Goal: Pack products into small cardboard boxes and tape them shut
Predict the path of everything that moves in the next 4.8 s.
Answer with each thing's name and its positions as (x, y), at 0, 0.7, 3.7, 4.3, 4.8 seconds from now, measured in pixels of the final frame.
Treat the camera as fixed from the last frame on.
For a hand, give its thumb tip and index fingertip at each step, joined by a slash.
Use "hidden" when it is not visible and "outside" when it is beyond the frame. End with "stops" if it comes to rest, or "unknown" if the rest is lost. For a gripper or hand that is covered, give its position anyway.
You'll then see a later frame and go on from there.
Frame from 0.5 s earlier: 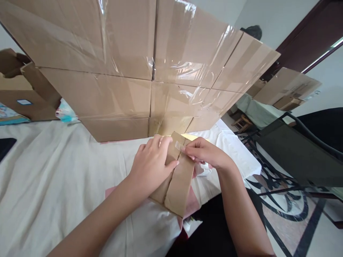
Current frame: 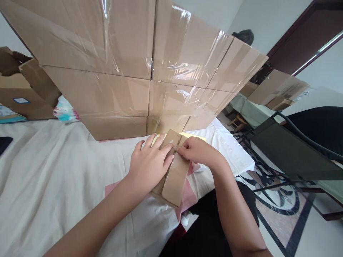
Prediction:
small cardboard box with blue-edged label: (27, 87) (27, 87) (27, 87) (21, 85) outside
blue and yellow product packet: (10, 115) (10, 115) (10, 115) outside hidden
left hand: (170, 153)/(171, 146) (166, 149)/(167, 142) outside outside unknown
right hand: (179, 150)/(190, 158) (193, 153)/(194, 161) (25, 115)/(41, 105) (14, 69)/(29, 77) outside

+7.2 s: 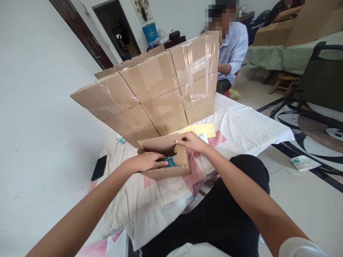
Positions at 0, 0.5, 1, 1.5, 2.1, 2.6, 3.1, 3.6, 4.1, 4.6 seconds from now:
small cardboard box with blue-edged label: (166, 158) (168, 160) (166, 161) (167, 161) (160, 156) (158, 156) (157, 157) (156, 157) (157, 156) (164, 151)
blue and yellow product packet: (170, 162) (164, 157) (164, 157) hidden hidden hidden hidden hidden hidden hidden
left hand: (167, 162)/(164, 160) (167, 159)/(171, 154) (151, 166)/(149, 155) (163, 165)/(168, 152) (164, 165)/(164, 149) (163, 164)/(162, 149) (163, 164)/(162, 149) (162, 164)/(162, 149) (164, 163)/(163, 149) (175, 155)/(170, 143)
right hand: (175, 142)/(184, 145) (177, 136)/(178, 139) (177, 137)/(177, 138) (184, 146)/(181, 146) (187, 152)/(182, 153) (185, 153)/(179, 153) (183, 153)/(182, 153) (205, 130)/(207, 126) (201, 129)/(192, 120) (197, 125)/(191, 117)

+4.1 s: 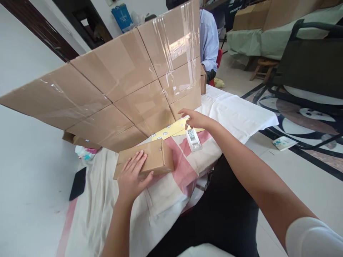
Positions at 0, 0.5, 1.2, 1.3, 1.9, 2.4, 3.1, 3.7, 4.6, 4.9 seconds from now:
small cardboard box with blue-edged label: (145, 161) (152, 154) (152, 153) (152, 154) (142, 158) stops
white tape dispenser: (193, 139) (193, 139) (193, 139) (193, 139) (192, 133) stops
left hand: (151, 169)/(148, 154) (162, 158)/(155, 146) (162, 159)/(155, 146) (161, 158)/(155, 146) (193, 142)/(192, 136) (191, 137)/(187, 127) (191, 136)/(188, 128) (194, 137)/(189, 127) (199, 141)/(192, 127) (202, 144)/(192, 127)
right hand: (189, 125)/(178, 115) (184, 120)/(177, 112) (190, 121)/(188, 121) (191, 126)/(192, 127) (200, 140)/(203, 143) (196, 147)/(200, 153) (193, 141)/(198, 153) (196, 140)/(200, 152) (198, 139)/(203, 149) (197, 139)/(202, 149)

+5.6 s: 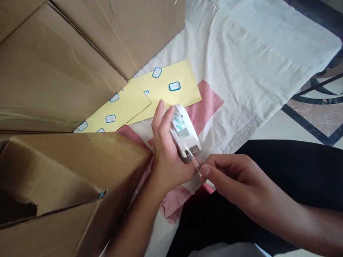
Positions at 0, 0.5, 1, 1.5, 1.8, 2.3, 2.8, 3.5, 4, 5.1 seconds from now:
white tape dispenser: (184, 131) (185, 133) (188, 132) (188, 132) (187, 132) (187, 132) (186, 129) (191, 134) stops
strip of clear tape: (193, 158) (196, 161) (199, 163) (202, 161) (201, 162) (201, 158) (202, 159) (204, 162) (203, 161) hidden
left hand: (216, 158)/(174, 106) (214, 156)/(177, 106) (220, 161)/(175, 107) (221, 162)/(176, 104) (220, 161)/(177, 105) (219, 160)/(182, 108) (217, 157)/(167, 105) (218, 156)/(177, 105) stops
right hand: (195, 168)/(214, 193) (194, 175)/(214, 193) (196, 174)/(216, 193) (201, 173)/(222, 193) (201, 171)/(216, 187) (204, 163)/(207, 175) (204, 162)/(207, 177) (212, 171)/(218, 185) stops

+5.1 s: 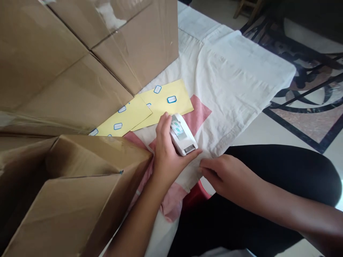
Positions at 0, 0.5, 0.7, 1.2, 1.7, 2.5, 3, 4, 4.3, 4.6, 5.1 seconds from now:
small cardboard box with blue-edged label: (75, 196) (75, 196) (75, 196) (75, 196) (75, 196) (75, 196) (75, 196) (86, 188) (89, 183) (84, 184) (76, 188)
white tape dispenser: (183, 135) (184, 130) (184, 133) (184, 147) stops
strip of clear tape: hidden (171, 203) (136, 228) hidden hidden hidden hidden hidden hidden hidden hidden
right hand: (204, 170)/(209, 180) (186, 220)/(215, 244) (144, 253)/outside unknown

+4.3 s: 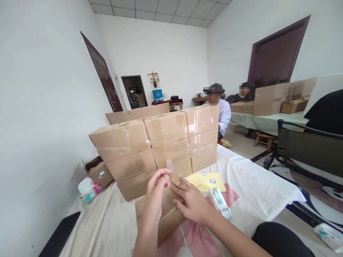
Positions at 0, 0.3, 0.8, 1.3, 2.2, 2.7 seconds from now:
strip of clear tape: (169, 166) (150, 187) (149, 210) (150, 206) stops
left hand: (167, 175)/(168, 174) (150, 196)/(150, 195) (145, 219)/(149, 218) (143, 211)/(149, 212) (142, 204)/(149, 207) (143, 205)/(148, 208)

